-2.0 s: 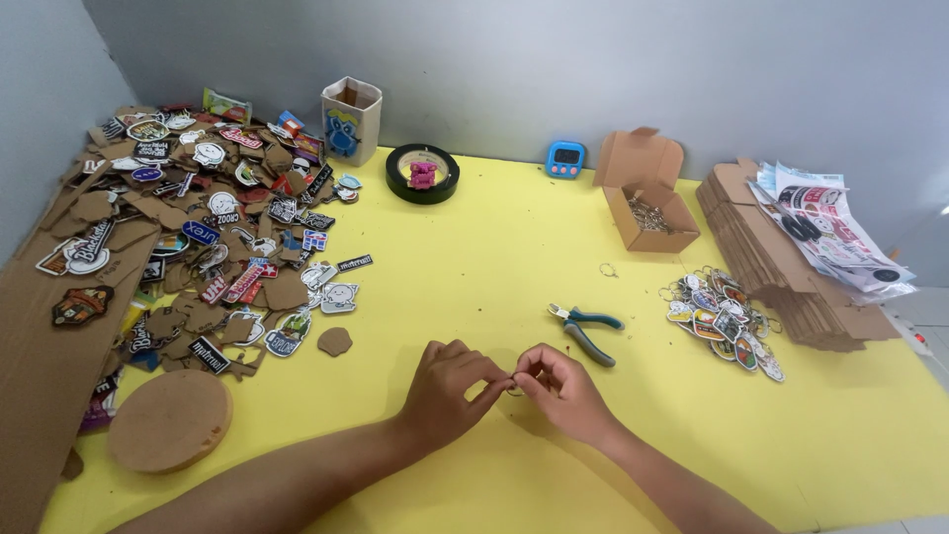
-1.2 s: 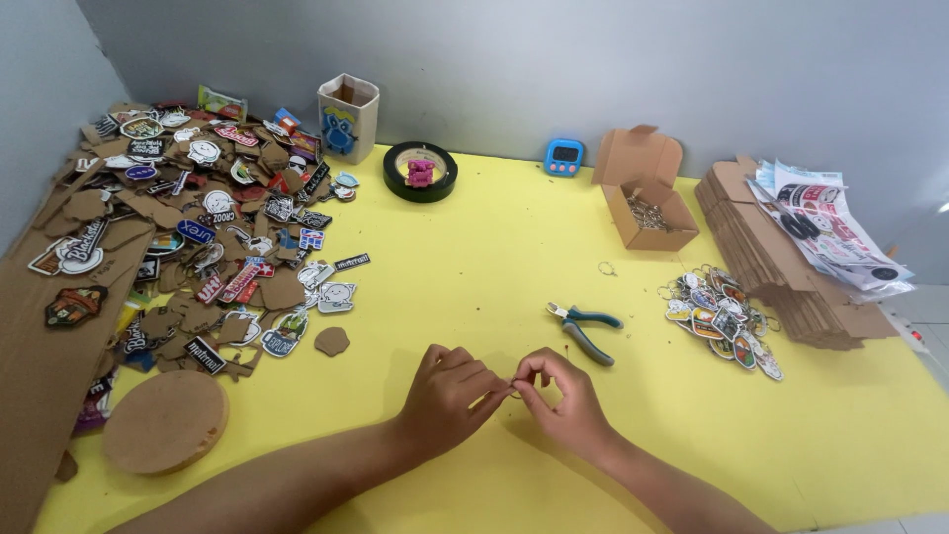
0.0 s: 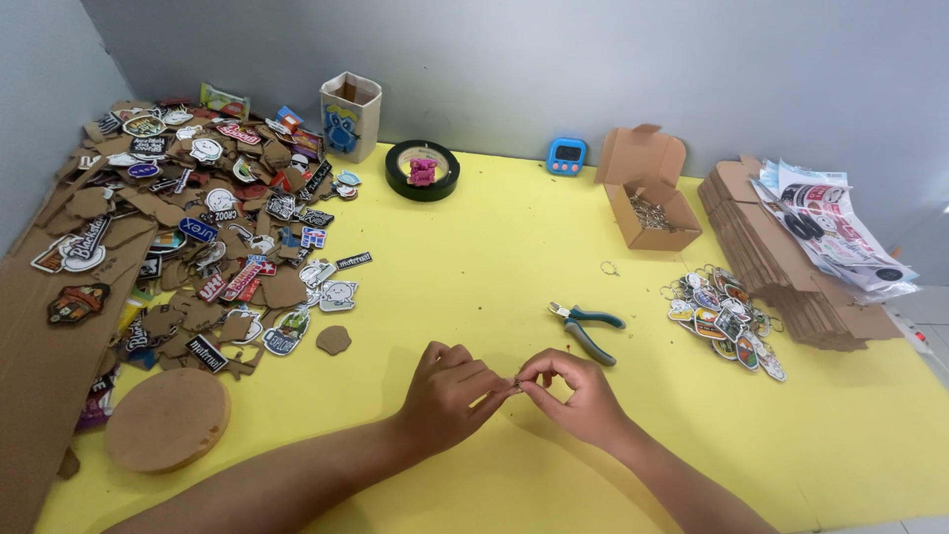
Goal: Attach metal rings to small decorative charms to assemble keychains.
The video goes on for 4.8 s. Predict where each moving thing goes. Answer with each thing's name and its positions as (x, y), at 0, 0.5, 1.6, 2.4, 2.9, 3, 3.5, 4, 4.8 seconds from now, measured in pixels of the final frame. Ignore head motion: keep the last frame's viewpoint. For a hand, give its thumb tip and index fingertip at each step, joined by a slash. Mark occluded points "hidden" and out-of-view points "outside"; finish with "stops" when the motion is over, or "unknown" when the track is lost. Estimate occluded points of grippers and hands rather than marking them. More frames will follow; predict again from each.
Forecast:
metal key ring with chain: (516, 384) (514, 387) (521, 406) (519, 392) (517, 392) (516, 393) (514, 395) (520, 392) (518, 402)
right hand: (524, 384)/(521, 382) (523, 380)/(523, 387) (525, 399)/(530, 401) (524, 384)/(525, 386) stops

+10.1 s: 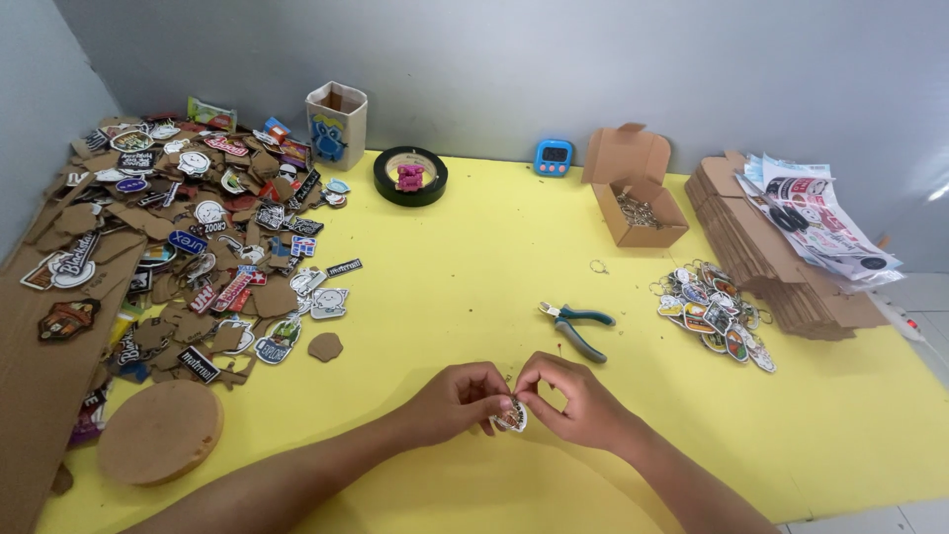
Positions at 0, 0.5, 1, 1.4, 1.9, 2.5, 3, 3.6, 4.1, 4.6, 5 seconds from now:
teal-handled pliers: (575, 325) (575, 325) (574, 324) (575, 316) (540, 379) (535, 402) (533, 408) (532, 408) (536, 399) stops
left hand: (511, 402)/(505, 406) (511, 398)/(511, 406) (506, 394)/(505, 403) (502, 387)/(501, 397) (501, 388)/(500, 397) (503, 405)/(501, 414) (503, 409)/(500, 418) (504, 409)/(501, 419) (506, 401)/(504, 407) (496, 392)/(491, 388) (499, 394)/(495, 386)
right hand: (519, 393)/(523, 399) (522, 391)/(521, 388) (569, 351)/(574, 308) (579, 333)/(578, 297) (529, 399)/(518, 361) (534, 409)/(525, 388) (535, 417)/(523, 397) (529, 416)/(523, 395) (531, 408)/(527, 390) stops

